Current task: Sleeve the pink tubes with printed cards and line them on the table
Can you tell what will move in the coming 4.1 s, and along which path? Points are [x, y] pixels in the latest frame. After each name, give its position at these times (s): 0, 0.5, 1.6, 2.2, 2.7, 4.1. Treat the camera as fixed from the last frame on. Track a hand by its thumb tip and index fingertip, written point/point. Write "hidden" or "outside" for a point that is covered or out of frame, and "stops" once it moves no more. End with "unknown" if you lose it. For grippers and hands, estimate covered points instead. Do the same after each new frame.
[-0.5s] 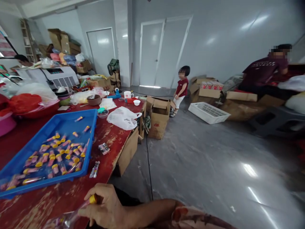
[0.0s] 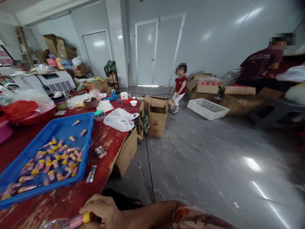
pink tube with yellow cap: [79, 221] [73, 228] outside outside outside outside
right hand: outside/[77, 214] outside/[80, 219] outside outside outside outside

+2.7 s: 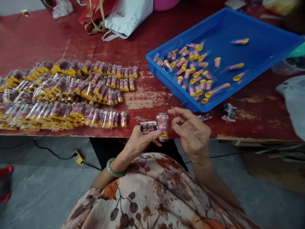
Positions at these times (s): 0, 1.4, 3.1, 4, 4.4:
stack of printed sleeves: [149, 127] [118, 120] [162, 125] [109, 137] [103, 129]
pink tube with yellow cap: [163, 127] [130, 115] hidden [125, 98] [125, 98]
pink tube with yellow cap: hidden hidden [249, 77] [132, 134] [133, 133]
left hand: [166, 132]/[164, 135] [125, 116]/[130, 121] [171, 132]/[175, 118] [116, 133]/[115, 129] [111, 127]/[108, 124]
right hand: [175, 126]/[175, 112] [133, 120]/[123, 106] [247, 80]/[242, 66] [124, 131]/[126, 129] [135, 133]/[132, 127]

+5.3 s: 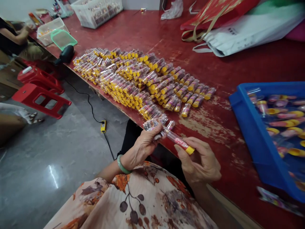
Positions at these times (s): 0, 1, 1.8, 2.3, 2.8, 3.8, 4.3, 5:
stack of printed sleeves: [154, 124] [184, 137] [182, 131] [187, 137] [179, 128] [175, 129] [167, 129] [156, 128]
pink tube with yellow cap: [179, 141] [220, 169] [198, 153] [199, 163] [204, 162] [197, 163] [196, 161] [193, 158]
left hand: [164, 123]/[159, 123] [203, 147]/[191, 138] [198, 137]/[186, 136] [206, 143]/[193, 139] [191, 133]/[179, 135] [189, 135]/[183, 135] unknown
right hand: [176, 146]/[186, 142] [216, 175]/[223, 176] [202, 148]/[195, 149] [203, 154]/[196, 151] [206, 157]/[199, 156] [199, 159]/[200, 155] unknown

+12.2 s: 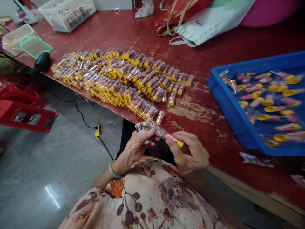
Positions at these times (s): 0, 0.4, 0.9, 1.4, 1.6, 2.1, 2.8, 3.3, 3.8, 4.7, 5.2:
stack of printed sleeves: [145, 128] [150, 129] [160, 132] [159, 131] [159, 133] [161, 135] [157, 130] [156, 129] [145, 127] [158, 125] [149, 127]
pink tube with yellow cap: [170, 137] [165, 136] [172, 134] [172, 134] [173, 135] [175, 136] [170, 131] [169, 127] [163, 114] [165, 120] [165, 120]
left hand: [156, 130]/[156, 130] [163, 136]/[160, 136] [174, 142]/[169, 139] [173, 137]/[171, 137] [173, 140]/[172, 139] [174, 142]/[172, 140] [172, 137]/[170, 138] [168, 135]/[165, 135] [151, 125]/[153, 126] [170, 126]/[165, 122] unknown
right hand: [169, 141]/[174, 137] [165, 150]/[171, 133] [166, 140]/[177, 125] [178, 145]/[178, 137] [180, 148]/[177, 141] [181, 149]/[178, 141] [179, 141]/[182, 129] [169, 125]/[175, 119] [158, 113]/[163, 111] unknown

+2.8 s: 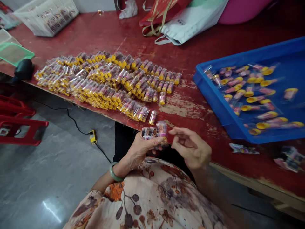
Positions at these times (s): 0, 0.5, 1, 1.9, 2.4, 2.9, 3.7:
stack of printed sleeves: [150, 133] [148, 131] [137, 130] [150, 127] [140, 131] [130, 135] [146, 128]
pink tube with yellow cap: [163, 132] [161, 128] [155, 114] [157, 120] stops
left hand: [164, 138]/[162, 140] [160, 136]/[158, 137] [144, 127]/[146, 128] [161, 128]/[157, 124] unknown
right hand: [171, 142]/[173, 129] [160, 127]/[166, 119] [150, 114]/[155, 112] unknown

